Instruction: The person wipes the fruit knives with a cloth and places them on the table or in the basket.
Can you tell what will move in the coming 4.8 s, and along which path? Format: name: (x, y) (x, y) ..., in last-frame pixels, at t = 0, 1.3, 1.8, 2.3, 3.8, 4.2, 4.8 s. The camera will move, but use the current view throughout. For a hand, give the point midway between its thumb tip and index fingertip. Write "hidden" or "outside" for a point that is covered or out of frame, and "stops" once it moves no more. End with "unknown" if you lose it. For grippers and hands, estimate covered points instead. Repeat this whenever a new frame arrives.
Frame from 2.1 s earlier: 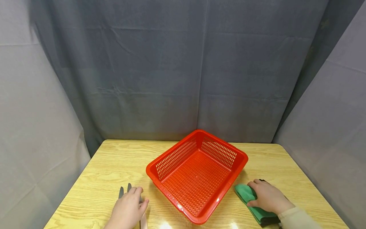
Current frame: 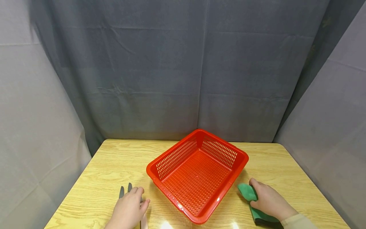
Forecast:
green cloth with black trim: (253, 198) (256, 197) (257, 194) (256, 192) (257, 190) stops
fruit knife with pale pink handle: (142, 211) (142, 211) (142, 211) (142, 204) (130, 187) (123, 181) (125, 170)
left hand: (154, 195) (152, 198) (152, 208) (152, 212) (134, 192) (128, 186) (131, 174)
right hand: (253, 194) (258, 182) (260, 179) (262, 177) (262, 175) (263, 175) (264, 173)

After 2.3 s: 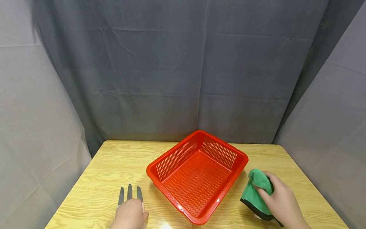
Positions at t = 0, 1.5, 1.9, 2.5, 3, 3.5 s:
green cloth with black trim: (256, 193) (256, 191) (257, 191) (257, 189) (253, 181) (244, 174)
fruit knife with pale pink handle: (142, 205) (130, 187) (123, 182) (125, 171) (132, 166) (145, 164)
left hand: (152, 213) (134, 193) (128, 187) (131, 175) (138, 170) (149, 168)
right hand: (262, 178) (262, 176) (263, 176) (264, 174) (263, 166) (254, 162)

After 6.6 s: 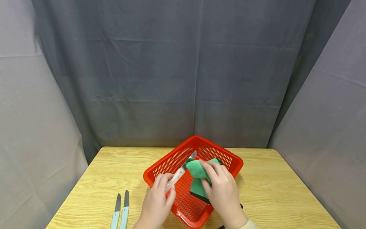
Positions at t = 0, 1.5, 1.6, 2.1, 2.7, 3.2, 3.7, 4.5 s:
green cloth with black trim: (200, 178) (200, 178) (200, 178) (204, 177) (207, 176) (199, 181) (199, 180) (206, 178)
right hand: (206, 167) (209, 171) (209, 171) (212, 168) (216, 167) (207, 173) (206, 173) (212, 168)

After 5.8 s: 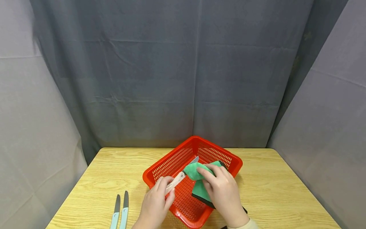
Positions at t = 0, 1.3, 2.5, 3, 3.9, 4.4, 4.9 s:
green cloth with black trim: (200, 180) (208, 177) (199, 182) (204, 180) (208, 175) stops
right hand: (205, 172) (214, 165) (203, 173) (210, 169) (216, 164) stops

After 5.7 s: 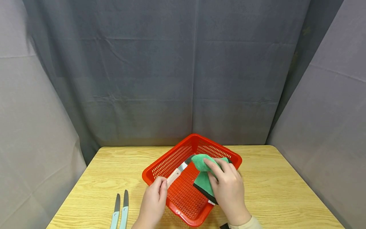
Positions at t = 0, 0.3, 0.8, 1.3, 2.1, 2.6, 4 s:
green cloth with black trim: (204, 176) (202, 178) (199, 180) (197, 181) (202, 180) (207, 177) (198, 181)
left hand: (173, 181) (174, 181) (178, 183) (179, 184) stops
right hand: (211, 164) (208, 166) (204, 170) (199, 173) (206, 169) (213, 165) (202, 171)

